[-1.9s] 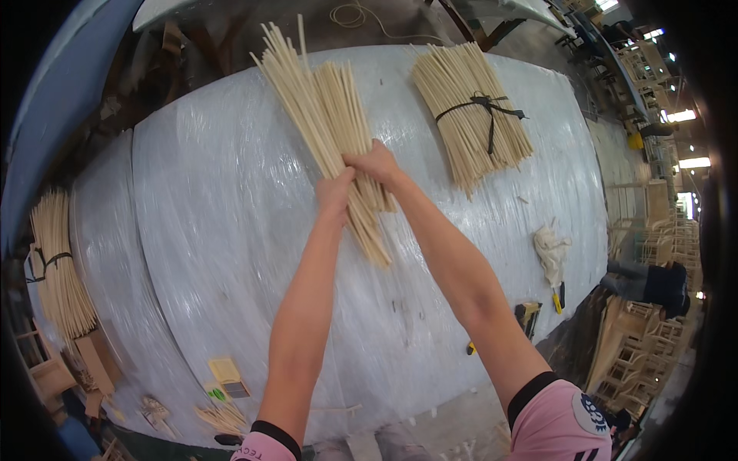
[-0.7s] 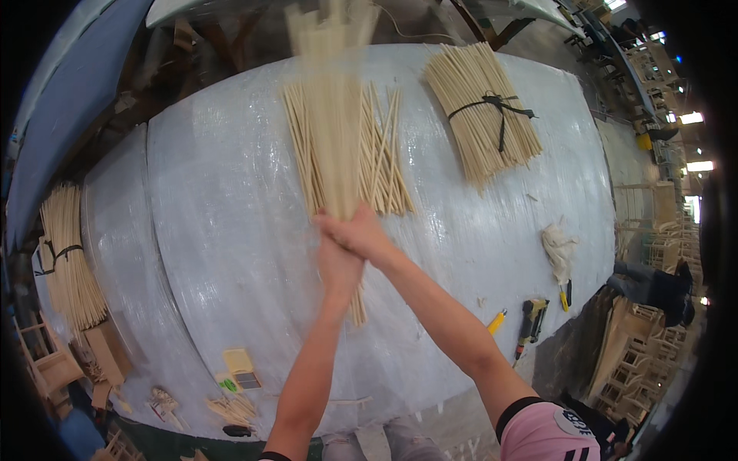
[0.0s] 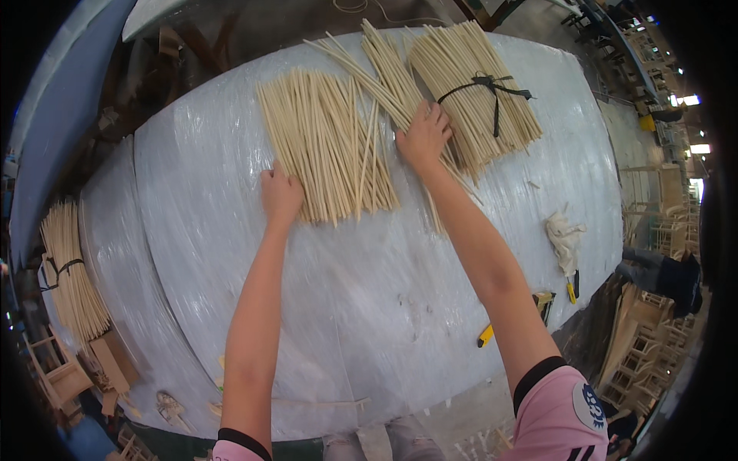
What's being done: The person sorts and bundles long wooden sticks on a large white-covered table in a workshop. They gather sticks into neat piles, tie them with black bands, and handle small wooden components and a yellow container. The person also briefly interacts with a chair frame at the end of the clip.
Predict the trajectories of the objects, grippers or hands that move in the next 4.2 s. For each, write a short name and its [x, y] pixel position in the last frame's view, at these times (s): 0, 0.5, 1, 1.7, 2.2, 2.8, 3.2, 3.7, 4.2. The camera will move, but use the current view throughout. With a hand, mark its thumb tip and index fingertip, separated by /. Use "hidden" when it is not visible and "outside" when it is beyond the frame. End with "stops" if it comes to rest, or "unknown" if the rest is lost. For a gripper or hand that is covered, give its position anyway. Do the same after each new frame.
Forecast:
loose pile of short wooden sticks: [325, 146] [325, 144] [326, 141] [332, 122] [334, 130] stops
left hand: [290, 179]/[275, 161] [307, 178]/[295, 151] [308, 181]/[289, 156] [320, 156]/[296, 147] [324, 398]/[325, 386] [214, 453]/[205, 447] [209, 446]/[207, 441] [144, 438]/[139, 432] [82, 323]/[75, 309]
right hand: [401, 126]/[424, 105] [343, 139]/[360, 127] [399, 126]/[418, 107] [384, 144]/[383, 125] [397, 378]/[392, 372] [185, 357]/[199, 344] [72, 311]/[84, 279] [94, 293]/[100, 284] [97, 290]/[102, 278]

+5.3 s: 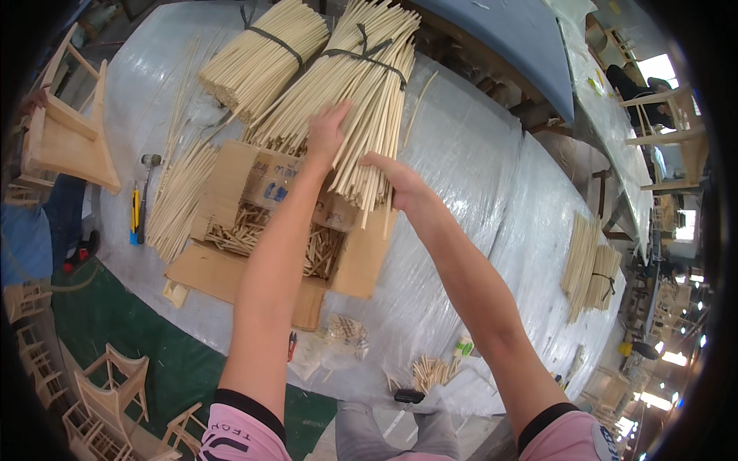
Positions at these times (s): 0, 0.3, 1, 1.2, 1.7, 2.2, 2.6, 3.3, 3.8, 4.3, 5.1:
bunch of long wooden sticks: [378, 133] [386, 134] [393, 138] [386, 169] [380, 174] [373, 252] [371, 275] [473, 334] [584, 322] [617, 286] [595, 278]
left hand: [337, 119]/[350, 96] [373, 114]/[374, 129] [399, 147]/[382, 158] [380, 198]/[366, 200] [392, 186]/[377, 175] [359, 276]/[350, 257] [340, 339]/[330, 315] [451, 410]/[433, 391] [556, 381]/[550, 364] [606, 313]/[600, 298] [584, 288]/[580, 268]
right hand: [363, 159]/[360, 163] [386, 138]/[370, 146] [382, 145]/[364, 151] [367, 189]/[352, 193] [370, 183]/[346, 187] [344, 281]/[325, 281] [320, 345]/[316, 333] [424, 418]/[423, 393] [544, 385]/[543, 368] [598, 309]/[595, 303] [583, 307]/[590, 300]

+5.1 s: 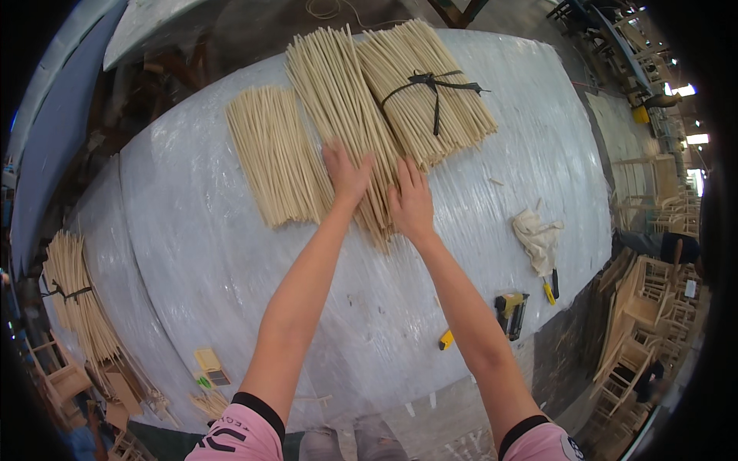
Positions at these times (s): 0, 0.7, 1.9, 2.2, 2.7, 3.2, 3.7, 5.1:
bunch of long wooden sticks: hidden hidden hidden hidden hidden hidden [107, 305] [108, 334]
a few thin long sticks: [120, 369] [120, 369] [120, 369] [120, 369] [112, 338] [100, 412] hidden hidden
left hand: [371, 152]/[331, 135] [358, 156]/[335, 142] [243, 426]/[242, 419] [184, 427]/[181, 421] [137, 416]/[133, 409] [124, 407]/[129, 408] [95, 328]/[81, 320] [101, 324]/[82, 318]
right hand: [394, 187]/[399, 161] [425, 196]/[430, 191] [388, 311]/[383, 304] [188, 345]/[188, 337] [145, 338]/[150, 331] [144, 420]/[149, 414] [111, 325]/[119, 311] [116, 350]/[120, 348]

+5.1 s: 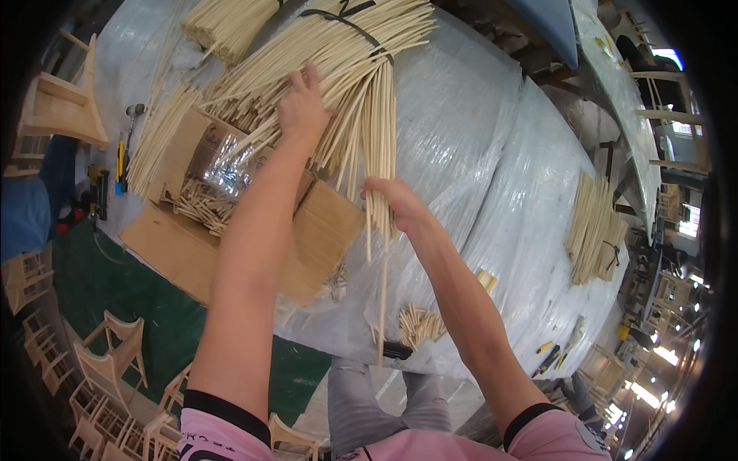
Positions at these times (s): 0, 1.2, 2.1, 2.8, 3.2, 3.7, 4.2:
bunch of long wooden sticks: [379, 144] [566, 269] [590, 408] [573, 373] [593, 331] [617, 259] [596, 241]
left hand: [332, 109]/[308, 62] [548, 336]/[532, 302] [576, 390]/[584, 384] [558, 365]/[565, 355] [573, 344]/[574, 334] [616, 260]/[613, 244] [589, 231]/[586, 215]
right hand: [364, 174]/[364, 177] [482, 351]/[487, 336] [593, 407]/[609, 397] [570, 368]/[577, 363] [566, 357]/[574, 336] [599, 281]/[601, 273] [582, 263]/[594, 254]

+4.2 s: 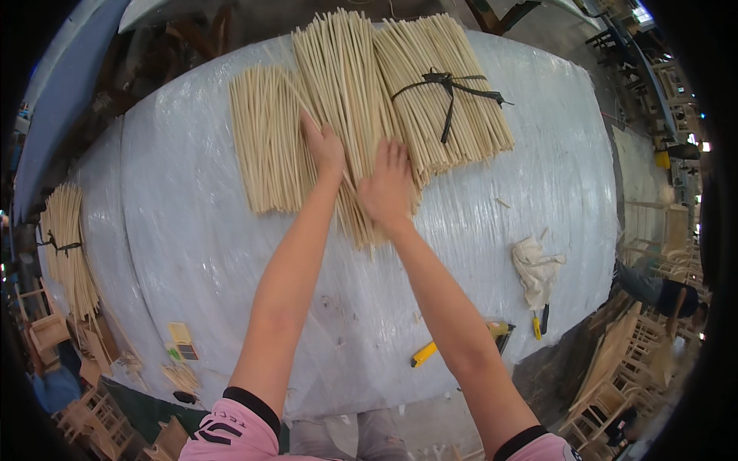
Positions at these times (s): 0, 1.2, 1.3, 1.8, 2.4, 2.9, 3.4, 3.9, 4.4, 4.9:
bunch of long wooden sticks: [352, 121] [349, 128] [351, 124] [332, 125] stops
left hand: [334, 119]/[308, 106] [328, 120]/[305, 111] [331, 119]/[307, 111] [307, 369]/[312, 359] outside outside [150, 456]/[153, 452] [58, 346]/[58, 340] [56, 262]/[53, 252] unknown
right hand: [368, 179]/[388, 139] [407, 355]/[410, 333] [413, 366]/[417, 345] [428, 361]/[422, 360] [357, 404]/[362, 405] [191, 424]/[193, 420] [137, 402]/[142, 401] [50, 306]/[60, 295] [60, 271]/[69, 265] [60, 269]/[68, 267]

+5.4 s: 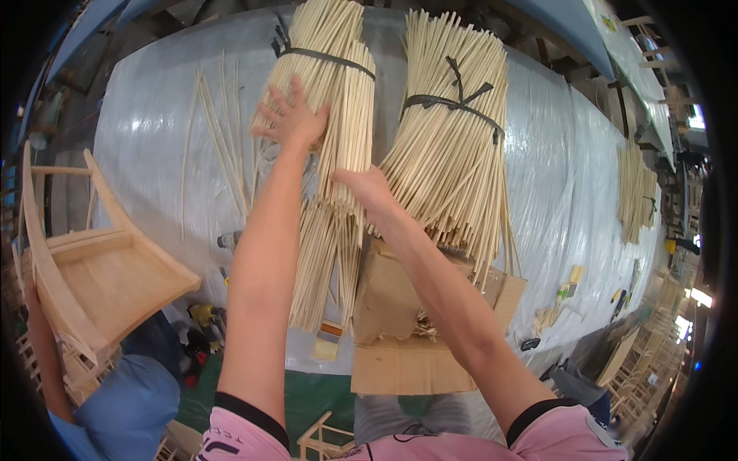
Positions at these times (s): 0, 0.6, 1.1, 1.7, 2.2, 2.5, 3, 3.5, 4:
bunch of short wooden sticks: [352, 133] [350, 141] [350, 154] [360, 153] [353, 139] [354, 166] [344, 235] [579, 380] [608, 423]
left hand: [331, 104]/[296, 77] [331, 157]/[342, 159] [329, 178]/[333, 166] [328, 173]/[329, 157] [340, 136]/[336, 114] [338, 164]/[337, 147] [313, 242]/[321, 218] [534, 437]/[542, 406] [588, 440]/[597, 424]
right hand: [337, 171]/[339, 170] [334, 159]/[330, 165] [344, 162]/[331, 168] [347, 161]/[334, 163] [348, 144]/[328, 143] [345, 171]/[329, 172] [323, 253]/[312, 244] [532, 436]/[548, 389] [586, 443]/[594, 428]

